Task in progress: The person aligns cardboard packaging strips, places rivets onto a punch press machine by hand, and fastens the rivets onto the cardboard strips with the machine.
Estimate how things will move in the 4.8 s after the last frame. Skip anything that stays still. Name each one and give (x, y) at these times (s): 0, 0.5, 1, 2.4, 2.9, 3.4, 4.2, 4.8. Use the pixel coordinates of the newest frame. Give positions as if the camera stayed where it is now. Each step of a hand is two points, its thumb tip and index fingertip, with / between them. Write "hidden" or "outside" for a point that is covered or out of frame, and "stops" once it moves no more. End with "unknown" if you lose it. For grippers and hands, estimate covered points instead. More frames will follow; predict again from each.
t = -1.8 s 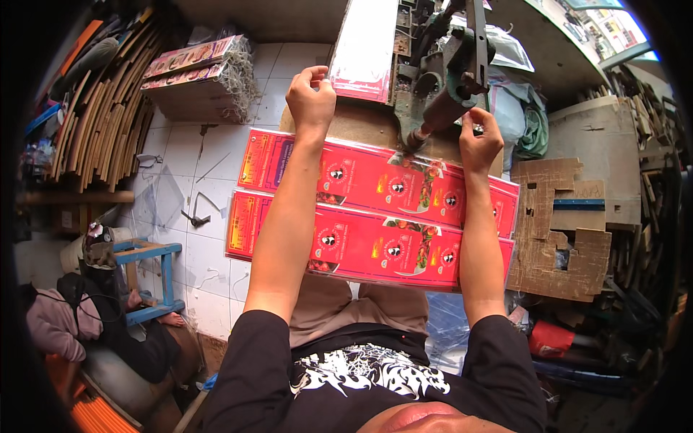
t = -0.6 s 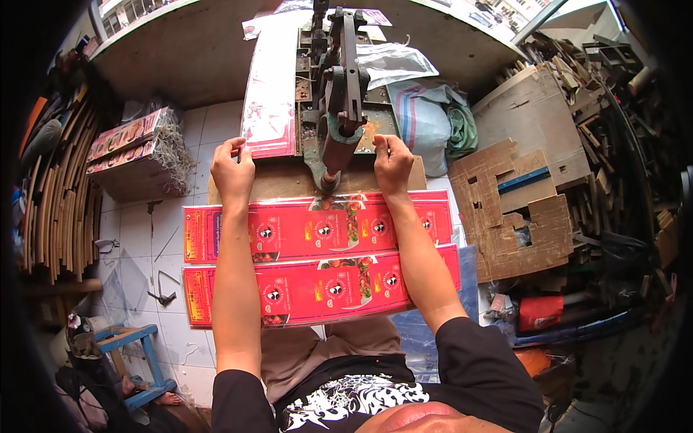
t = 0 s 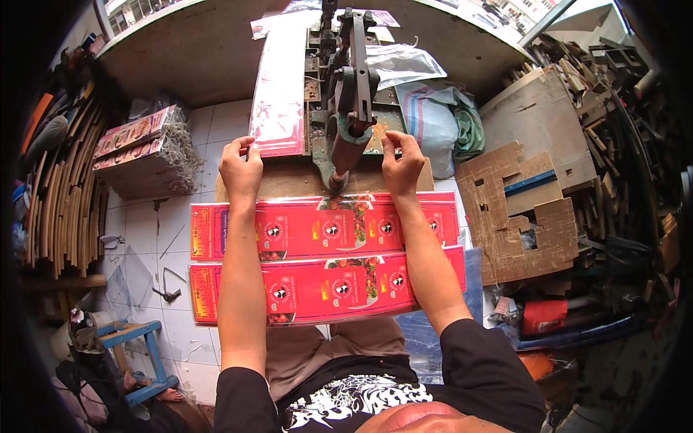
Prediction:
small metal rivet: hidden hidden hidden (351, 170) (351, 170) (350, 171) (360, 165) (365, 167)
left hand: (251, 146)/(251, 139) (252, 145)/(251, 140) (252, 146)/(251, 140) (256, 142)/(255, 136) (257, 142)/(256, 136) (256, 142)/(255, 136) (262, 137)/(259, 134) (265, 133)/(257, 131)
right hand: (385, 138)/(389, 135) (386, 140)/(389, 135) (388, 137)/(390, 135) (353, 169)/(347, 162) (353, 169)/(347, 165) (351, 168)/(344, 163) (371, 155)/(365, 151) (374, 158)/(369, 151)

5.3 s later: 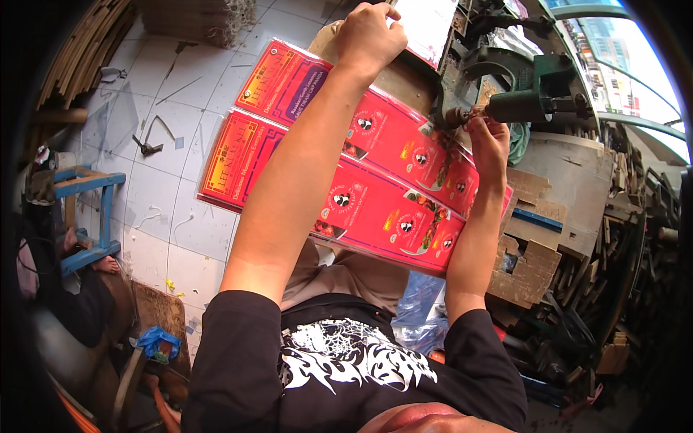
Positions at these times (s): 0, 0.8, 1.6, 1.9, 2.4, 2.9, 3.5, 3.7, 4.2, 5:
red printed cardboard strip: (360, 207) (360, 207) (368, 199) (370, 199) (376, 205) (355, 255) (343, 211) (347, 217) stops
left hand: (400, 20)/(389, 13) (395, 5)/(402, 0) (222, 156)/(209, 142) (220, 154)/(205, 145) (213, 153)/(196, 141) (132, 189)/(143, 134) (214, 138)/(203, 102) (239, 146)/(221, 105) stops
right hand: (475, 119)/(476, 110) (552, 139)/(549, 130) (481, 247)/(492, 244) (486, 248)/(493, 248) (503, 255)/(505, 249) (525, 317)/(501, 315) (488, 106)/(490, 100) (471, 83)/(478, 87) (491, 143)/(494, 131) (480, 146)/(482, 139)

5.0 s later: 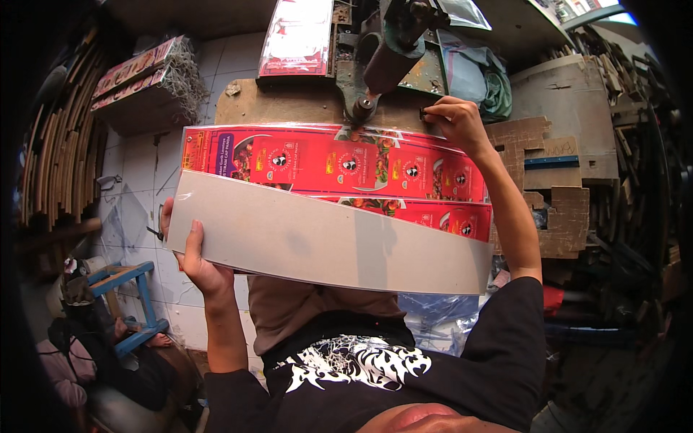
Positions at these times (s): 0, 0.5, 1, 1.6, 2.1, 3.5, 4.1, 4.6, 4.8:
red printed cardboard strip: (330, 240) (329, 239) (327, 239) (325, 238) (324, 238) (323, 238) (300, 238) (405, 205) (396, 209)
left hand: (190, 222)/(170, 197) (191, 223)/(171, 197) (194, 224)/(172, 196) (193, 222)/(172, 195) (196, 223)/(171, 197) (193, 223)/(171, 196) (208, 231)/(187, 178) (348, 414)/outside (373, 415)/outside
right hand: (428, 117)/(427, 110) (428, 118)/(427, 110) (429, 117)/(427, 109) (428, 118)/(427, 109) (429, 116)/(427, 107) (437, 116)/(437, 92) (412, 273)/(404, 249) (485, 255)/(472, 246) (493, 261)/(478, 256)

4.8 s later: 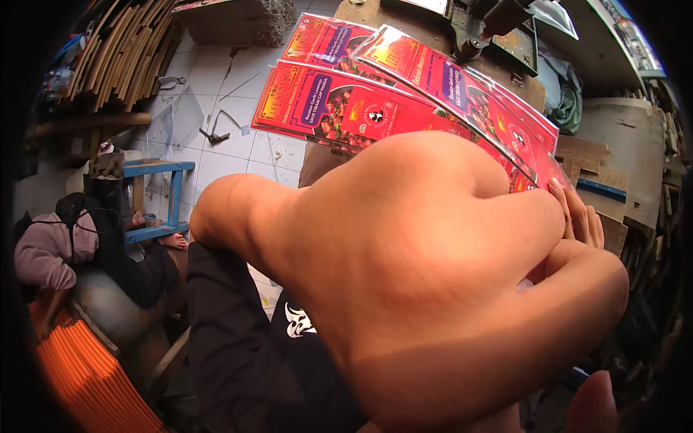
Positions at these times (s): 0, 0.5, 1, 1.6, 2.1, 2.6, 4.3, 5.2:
red printed cardboard strip: (493, 121) (489, 146) (482, 152) (488, 136) (486, 132) (485, 132) (475, 154) (465, 153)
left hand: (484, 257)/(515, 279) (410, 39)/(390, 5) (431, 53)/(424, 45) (434, 47)/(431, 43) (435, 47)/(434, 44) (436, 48)/(435, 45) (435, 63)/(436, 68) (434, 67)/(437, 75)
right hand: (562, 198)/(554, 179) (522, 213)/(537, 171) (508, 196)/(519, 166) (510, 184)/(518, 158) (511, 184)/(517, 159) (510, 185)/(518, 160) (526, 64)/(525, 61) (493, 44)/(491, 42)

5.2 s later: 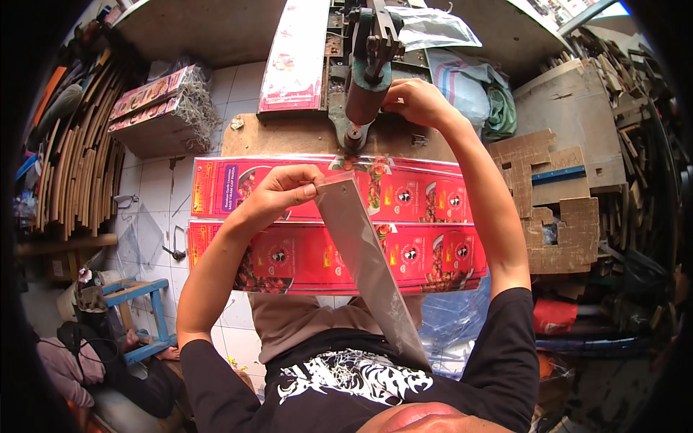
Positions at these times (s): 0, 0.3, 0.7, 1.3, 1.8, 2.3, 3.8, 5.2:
red printed cardboard strip: (368, 265) (367, 264) (374, 265) (377, 265) (392, 263) (407, 237) (409, 225) (372, 290)
left hand: (314, 190)/(322, 193) (315, 190)/(321, 195) (319, 191)/(327, 194) (320, 191)/(328, 192) (330, 182)/(340, 181) (347, 159)/(348, 149) (353, 155)/(342, 134) (278, 253)/(285, 221)
right hand: (387, 106)/(385, 104) (385, 100)/(383, 98) (365, 128)/(362, 121) (365, 123)/(368, 117) (421, 307)/(435, 267) (432, 272)/(445, 237) (436, 264)/(446, 231) (408, 304)/(425, 272)

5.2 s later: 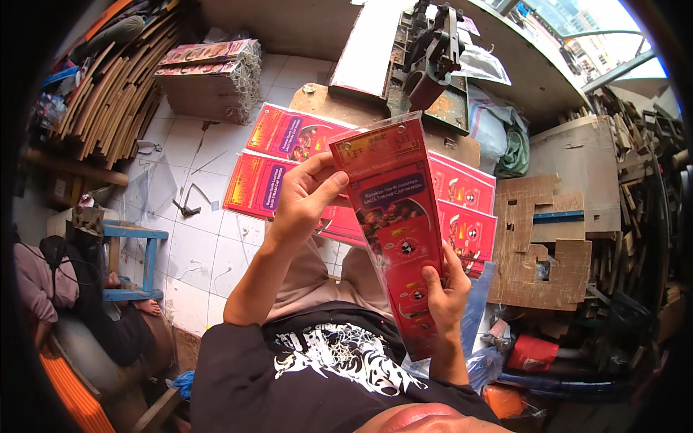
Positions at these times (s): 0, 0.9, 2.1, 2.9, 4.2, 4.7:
red printed cardboard strip: (403, 236) (380, 256) (378, 209) (377, 214) (365, 199) (365, 199)
left hand: (343, 175)/(352, 155) (308, 177)/(321, 160) (199, 189)/(205, 182) (254, 159)/(243, 146) unknown
right hand: (425, 266)/(442, 241) (411, 268)/(427, 243) (501, 248)/(508, 235) (473, 217)/(483, 212) (443, 187)/(454, 180) (442, 186)/(452, 179)

